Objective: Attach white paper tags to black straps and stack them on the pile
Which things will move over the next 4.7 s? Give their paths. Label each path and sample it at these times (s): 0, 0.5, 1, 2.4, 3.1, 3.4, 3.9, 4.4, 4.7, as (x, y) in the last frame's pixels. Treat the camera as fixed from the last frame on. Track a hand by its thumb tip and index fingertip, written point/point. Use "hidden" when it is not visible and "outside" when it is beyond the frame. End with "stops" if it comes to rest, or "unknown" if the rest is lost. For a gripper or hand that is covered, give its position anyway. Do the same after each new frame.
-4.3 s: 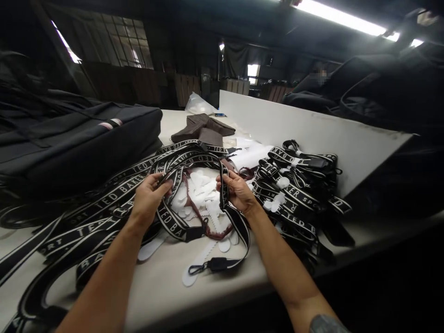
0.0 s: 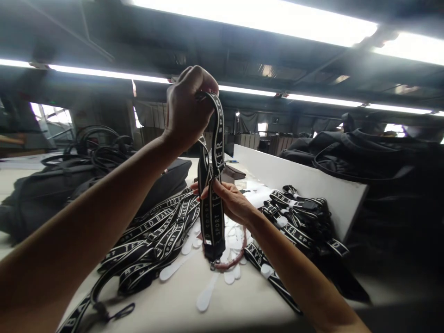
black lettered strap: (214, 180) (206, 165) (209, 187) (212, 223) (188, 211) (171, 204) (183, 215) (185, 212) (193, 215)
white paper tag: hidden hidden hidden hidden hidden hidden (218, 233) (231, 206) (219, 219)
maroon fabric strip: (230, 265) (230, 265) (230, 265) (230, 265) (230, 265) (230, 265) (230, 265) (226, 234) (221, 220)
left hand: (210, 98)/(217, 98) (183, 102)/(185, 98) (184, 147)/(186, 147) (219, 227)/(217, 221) (191, 210)/(191, 214) (175, 204)/(172, 207) (187, 209)/(185, 213) (188, 208)/(185, 211) (196, 213)/(195, 214)
right hand: (216, 179)/(204, 199) (220, 194)/(213, 196) (227, 205)/(224, 210) (214, 201)/(219, 201) (229, 207)/(228, 208) (220, 231)/(219, 231) (218, 232)/(216, 230) (237, 210)/(236, 209) (219, 207)/(221, 210)

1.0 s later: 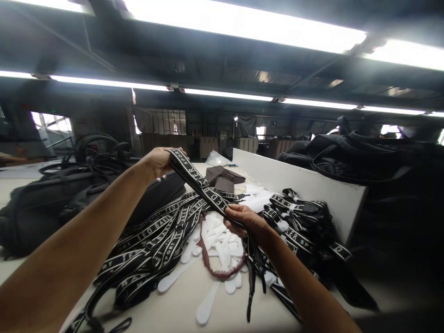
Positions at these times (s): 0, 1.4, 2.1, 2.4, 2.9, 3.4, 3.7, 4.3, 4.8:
black lettered strap: (208, 192) (212, 229) (188, 218) (171, 211) (183, 222) (185, 219) (193, 222) (160, 208) (182, 217)
white paper tag: hidden hidden hidden hidden (218, 240) (231, 211) (220, 225) (229, 209) (255, 196)
maroon fabric strip: (224, 274) (224, 274) (224, 274) (224, 274) (224, 274) (227, 240) (221, 226) (237, 239) (247, 246)
left hand: (182, 153)/(184, 153) (219, 233)/(218, 227) (191, 216)/(191, 221) (174, 211)/(171, 214) (187, 215)/(184, 219) (188, 214)/(185, 217) (195, 219)/(195, 221) (163, 212)/(168, 210) (184, 217)/(187, 219)
right hand: (226, 210)/(224, 216) (214, 207)/(218, 207) (230, 212)/(228, 213) (221, 237)/(220, 237) (219, 238)/(217, 237) (238, 215)/(236, 214) (219, 213)/(221, 216) (241, 212)/(239, 214) (248, 204)/(252, 205)

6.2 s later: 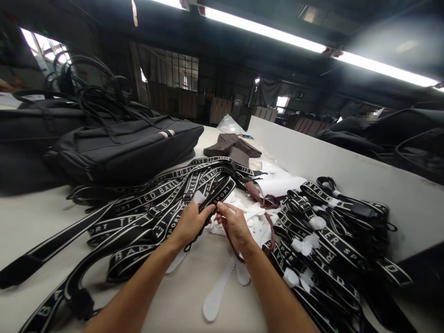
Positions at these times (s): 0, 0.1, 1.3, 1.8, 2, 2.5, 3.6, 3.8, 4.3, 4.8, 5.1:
black lettered strap: (214, 198) (215, 199) (211, 210) (204, 212) (204, 216) (223, 238) (213, 232) (211, 239) (210, 234) (209, 236) (208, 238)
white paper tag: (199, 198) (204, 200) (203, 196) (203, 196) (205, 198) (218, 209) stops

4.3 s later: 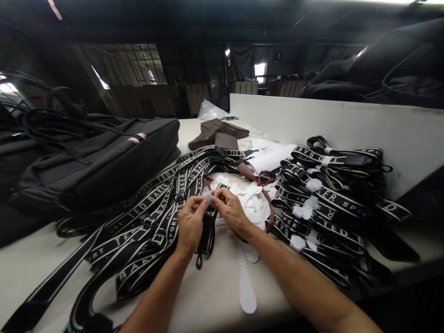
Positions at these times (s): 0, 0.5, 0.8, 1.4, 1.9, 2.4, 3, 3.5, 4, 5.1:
black lettered strap: (207, 228) (207, 230) (206, 232) (205, 232) (206, 233) (208, 231) (209, 219) (206, 224) (200, 216) (233, 166)
white paper tag: (207, 195) (207, 198) (208, 199) (208, 200) (208, 200) (215, 200) (212, 202) (204, 202) (200, 203) (231, 178)
left hand: (208, 200)/(207, 203) (208, 200)/(206, 204) (206, 201)/(204, 204) (206, 201)/(205, 202) (206, 202)/(206, 201) (209, 203)/(215, 203) (210, 203)/(210, 204) (203, 201)/(202, 204) (197, 197)/(191, 200) unknown
right hand: (210, 198)/(216, 201) (207, 201)/(214, 204) (205, 202)/(214, 203) (207, 204)/(210, 204) (207, 201)/(210, 205) (212, 201)/(213, 205) (215, 201)/(212, 205) (206, 198)/(211, 214) (208, 202)/(215, 215) (232, 178)/(231, 169)

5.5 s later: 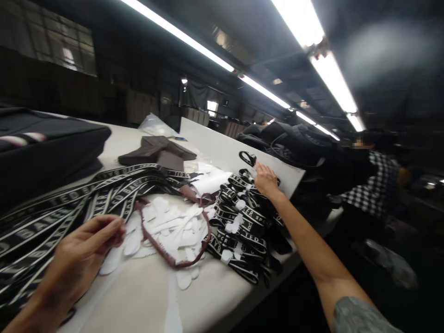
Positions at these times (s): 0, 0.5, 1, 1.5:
black lettered strap: (251, 164) (244, 181) stops
white paper tag: (253, 171) (245, 181) stops
left hand: (124, 225)/(120, 225) (80, 223)/(78, 226) (83, 222)/(87, 226) (100, 239)/(109, 229)
right hand: (258, 176)/(255, 169) (166, 197)/(160, 197) (131, 202)/(124, 196) (145, 181)/(137, 180)

